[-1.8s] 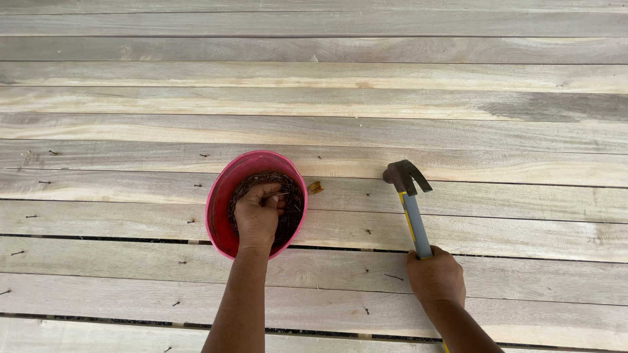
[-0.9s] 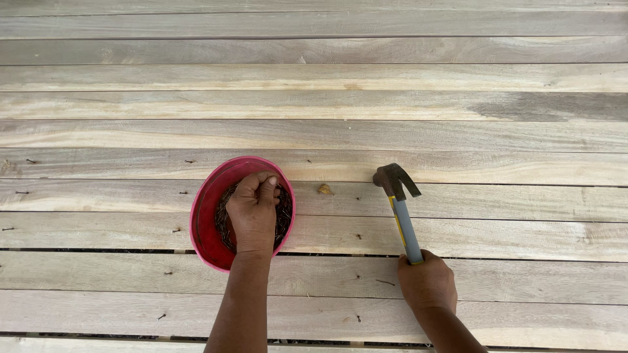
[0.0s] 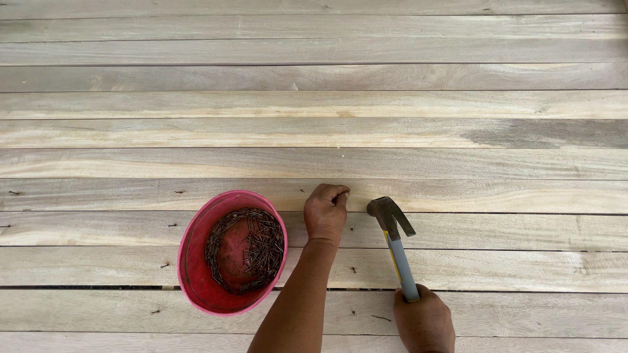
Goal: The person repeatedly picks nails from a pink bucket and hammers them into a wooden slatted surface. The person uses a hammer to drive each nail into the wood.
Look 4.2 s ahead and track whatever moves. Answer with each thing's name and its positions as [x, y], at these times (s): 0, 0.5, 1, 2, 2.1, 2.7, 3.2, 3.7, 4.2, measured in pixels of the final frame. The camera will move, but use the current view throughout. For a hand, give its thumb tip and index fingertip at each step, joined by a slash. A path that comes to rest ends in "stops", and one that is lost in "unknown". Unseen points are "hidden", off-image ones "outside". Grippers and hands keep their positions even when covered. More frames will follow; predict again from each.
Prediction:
claw hammer with gray and yellow handle: [404, 275] [405, 278] [404, 263] [394, 240] [397, 235] [394, 244] [457, 310] [442, 293] [442, 277]
pink bucket of nails: [233, 253] [233, 253] [233, 253] [233, 253] [233, 253] [233, 253] [233, 253] [237, 238] [267, 273]
left hand: [347, 193]/[347, 190] [350, 193]/[350, 192] [350, 194]/[349, 193] [338, 193]/[338, 195] [340, 193]/[339, 196] [338, 193]/[339, 194] [340, 211]/[337, 195] [281, 238]/[277, 218] [302, 269]/[300, 261]
right hand: [400, 289]/[406, 295] [398, 293]/[405, 298] [391, 282]/[402, 294] [386, 261]/[397, 270] [387, 259]/[397, 267] [385, 267]/[396, 274] [437, 318]/[453, 321] [433, 312]/[440, 313] [433, 300]/[438, 307]

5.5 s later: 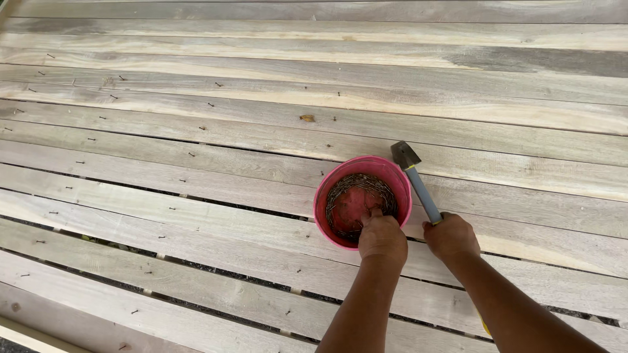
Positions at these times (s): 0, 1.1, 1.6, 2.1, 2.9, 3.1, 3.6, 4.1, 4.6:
claw hammer with gray and yellow handle: [427, 202] [515, 304] [502, 292] [496, 281] [509, 283] [509, 329] [488, 338] [489, 344] [491, 339]
pink bucket of nails: [362, 203] [388, 218] [385, 240] [390, 261] [387, 256] stops
left hand: [394, 232]/[388, 226] [417, 244]/[416, 238] [410, 269]/[411, 260] [431, 284]/[407, 284] [384, 270]/[393, 248] [385, 269]/[393, 253] [386, 245]/[386, 239] [399, 265]/[404, 239] [386, 251]/[386, 248]
right hand: [419, 221]/[430, 227] [498, 320]/[509, 326] [490, 315]/[496, 318] [483, 303]/[487, 310] [477, 297]/[491, 314] [478, 347]/outside outside stops

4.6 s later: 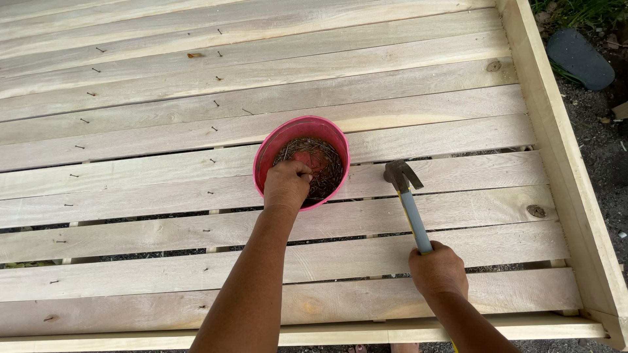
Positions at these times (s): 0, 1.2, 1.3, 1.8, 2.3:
claw hammer with gray and yellow handle: [417, 227] [421, 223] [422, 223] [422, 220] [420, 213]
small metal nail: hidden [324, 192] [321, 193] [313, 187] [311, 176]
left hand: [309, 175]/[310, 174] [325, 190]/[326, 187] [322, 193]/[326, 185] [315, 183]/[314, 182] [314, 171]/[315, 164]
right hand: [416, 251]/[419, 256] [418, 247]/[424, 253] [418, 246]/[423, 252] [418, 244]/[424, 247] [411, 238]/[422, 241]

